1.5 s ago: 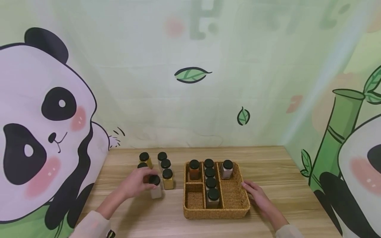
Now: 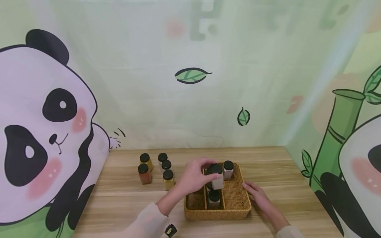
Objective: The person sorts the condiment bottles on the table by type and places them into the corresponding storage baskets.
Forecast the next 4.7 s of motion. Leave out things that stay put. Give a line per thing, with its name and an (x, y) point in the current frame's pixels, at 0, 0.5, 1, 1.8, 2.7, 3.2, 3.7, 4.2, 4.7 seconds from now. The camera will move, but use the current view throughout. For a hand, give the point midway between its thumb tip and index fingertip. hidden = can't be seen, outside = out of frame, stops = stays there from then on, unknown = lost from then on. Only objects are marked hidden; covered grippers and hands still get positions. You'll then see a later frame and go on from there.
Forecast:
white spice jar with black lid: (217, 177) (229, 176) stops
left hand: (215, 165) (226, 165) (230, 166) (230, 169) (227, 170) (228, 170) (224, 167) (199, 162) (174, 166)

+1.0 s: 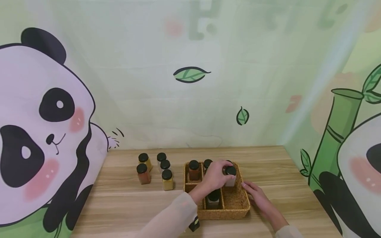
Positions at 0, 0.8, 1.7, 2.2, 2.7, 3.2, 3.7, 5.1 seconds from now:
left hand: (229, 166) (229, 168) (226, 169) (227, 169) (223, 166) (198, 162) (173, 166) (169, 170)

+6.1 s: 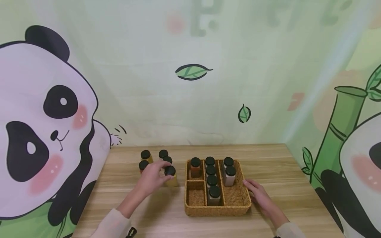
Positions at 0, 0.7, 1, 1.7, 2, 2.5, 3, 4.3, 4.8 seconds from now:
yellow spice jar with black lid: (171, 177) (190, 181) (193, 184) (196, 188) stops
left hand: (172, 167) (190, 171) (193, 174) (195, 180) (197, 179) (198, 179) (187, 170) (148, 160) (149, 163)

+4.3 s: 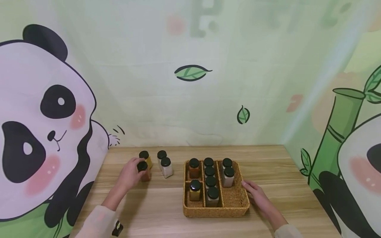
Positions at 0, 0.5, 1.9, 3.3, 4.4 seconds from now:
red spice jar with black lid: (144, 171) (144, 173) (188, 170) (195, 174) (195, 174)
left hand: (147, 161) (147, 164) (189, 161) (195, 167) (192, 167)

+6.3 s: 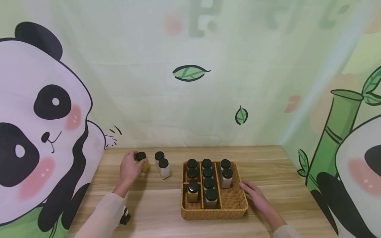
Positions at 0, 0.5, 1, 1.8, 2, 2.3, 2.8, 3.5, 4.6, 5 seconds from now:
yellow spice jar with black lid: (143, 162) (143, 163) (153, 170) (182, 192) (186, 196) (191, 199) (193, 202) stops
left hand: (144, 153) (144, 154) (154, 162) (183, 181) (186, 185) (191, 190) (194, 193) (194, 194) (193, 194) (191, 189)

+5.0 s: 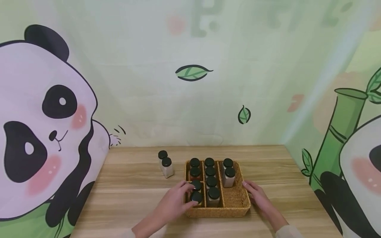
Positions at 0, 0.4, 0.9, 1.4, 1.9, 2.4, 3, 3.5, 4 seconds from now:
white spice jar with black lid: (168, 167) (168, 167) (168, 167) (168, 168) (168, 168) (171, 165) (201, 174) (224, 179) (231, 184)
left hand: (193, 188) (173, 162) (168, 158) (168, 159) (169, 159) (171, 156) (200, 163) (221, 169) (228, 173)

